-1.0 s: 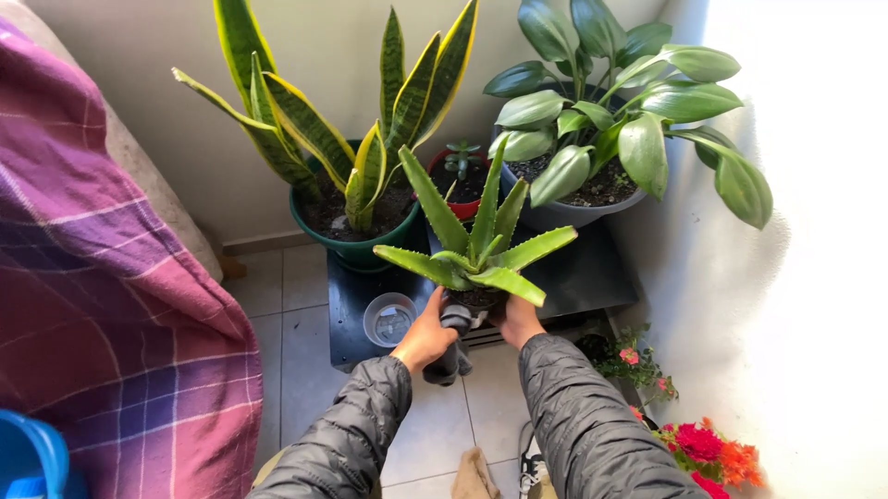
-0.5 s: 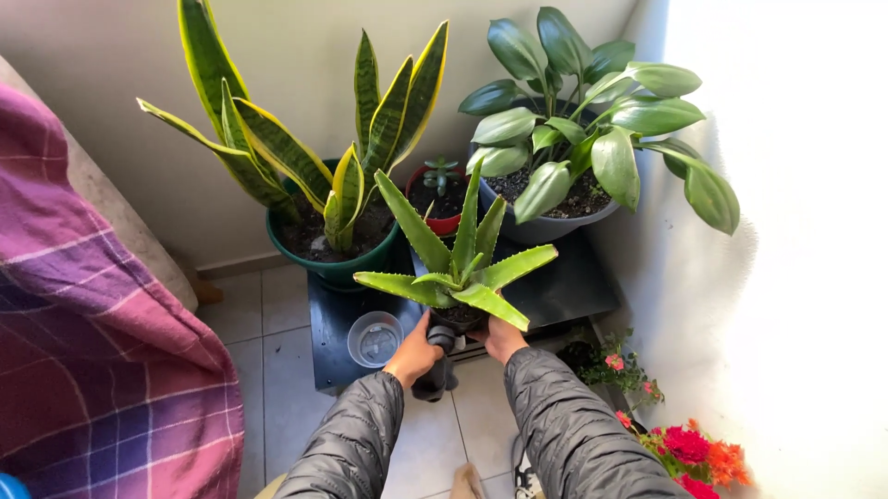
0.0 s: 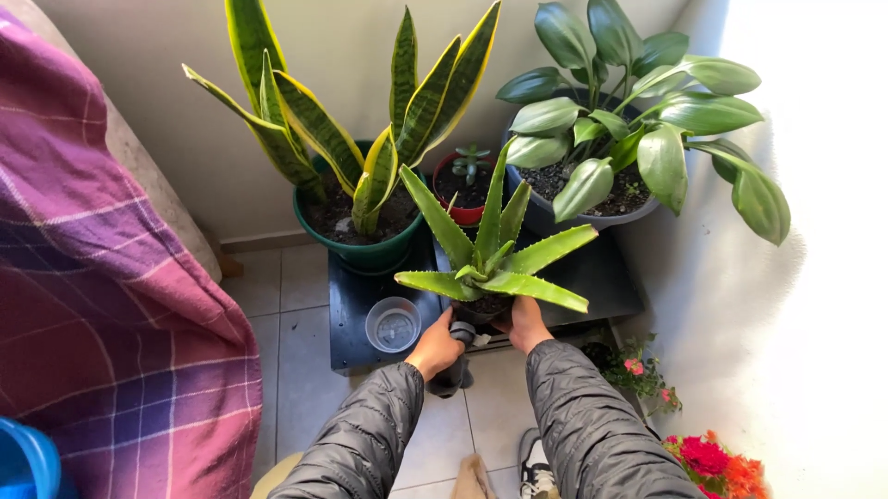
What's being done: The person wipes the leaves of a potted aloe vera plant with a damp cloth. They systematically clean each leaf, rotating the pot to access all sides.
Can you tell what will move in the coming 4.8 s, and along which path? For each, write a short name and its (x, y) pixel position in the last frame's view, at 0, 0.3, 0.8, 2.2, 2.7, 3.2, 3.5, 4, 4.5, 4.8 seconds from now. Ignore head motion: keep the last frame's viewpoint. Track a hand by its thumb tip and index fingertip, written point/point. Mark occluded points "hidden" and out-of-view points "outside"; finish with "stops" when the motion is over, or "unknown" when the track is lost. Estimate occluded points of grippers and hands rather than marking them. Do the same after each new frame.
dark gray cloth: (452, 363) (454, 371) (477, 377) (466, 350) (457, 348) (451, 344) (450, 343) (448, 345) (446, 347) (446, 340)
left hand: (463, 345)/(456, 309) (465, 346)/(462, 332) (488, 361)/(476, 354) (463, 320)/(450, 313) (464, 323)/(443, 274) (452, 321)/(446, 279) (448, 323)/(446, 280) (445, 328)/(444, 280) (450, 326)/(446, 280) (447, 321)/(444, 277)
right hand: (487, 304)/(488, 306) (502, 319)/(503, 321) (501, 315)/(495, 320) (468, 307)/(474, 316) (451, 308)/(457, 279) (447, 306)/(452, 275) (444, 304)/(454, 278) (458, 309)/(468, 287) (455, 312)/(463, 285) (444, 306)/(445, 280)

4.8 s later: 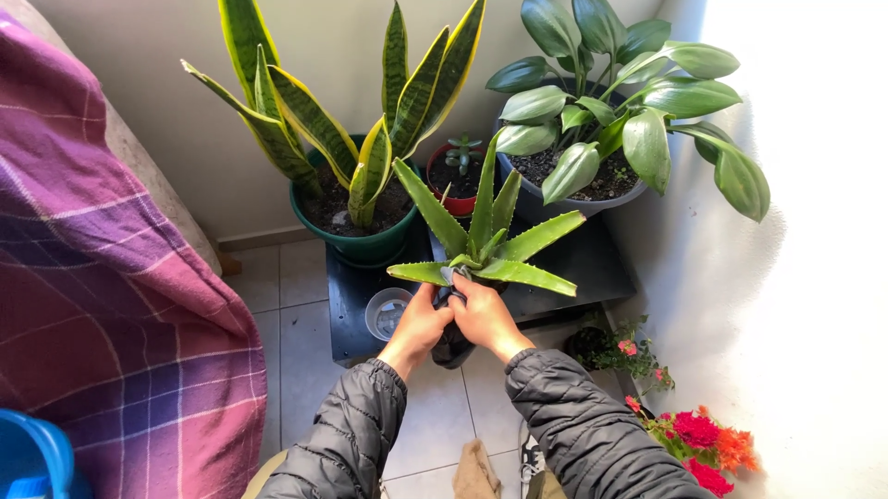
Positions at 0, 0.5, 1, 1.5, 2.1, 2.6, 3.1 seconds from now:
dark gray cloth: (451, 330) (441, 333) (420, 346) (447, 336) (451, 298) (441, 296) (416, 293)
left hand: (451, 312)/(446, 270) (444, 312)/(443, 272) (416, 336)/(429, 311) (430, 309)/(428, 313) (435, 274)/(436, 268) (427, 268)/(428, 261) (401, 267)/(409, 255)
right hand: (448, 298)/(448, 273) (434, 297)/(427, 272) (430, 308)/(418, 287) (478, 295)/(478, 298) (460, 312)/(471, 281) (447, 306)/(454, 270) (426, 319)/(429, 268)

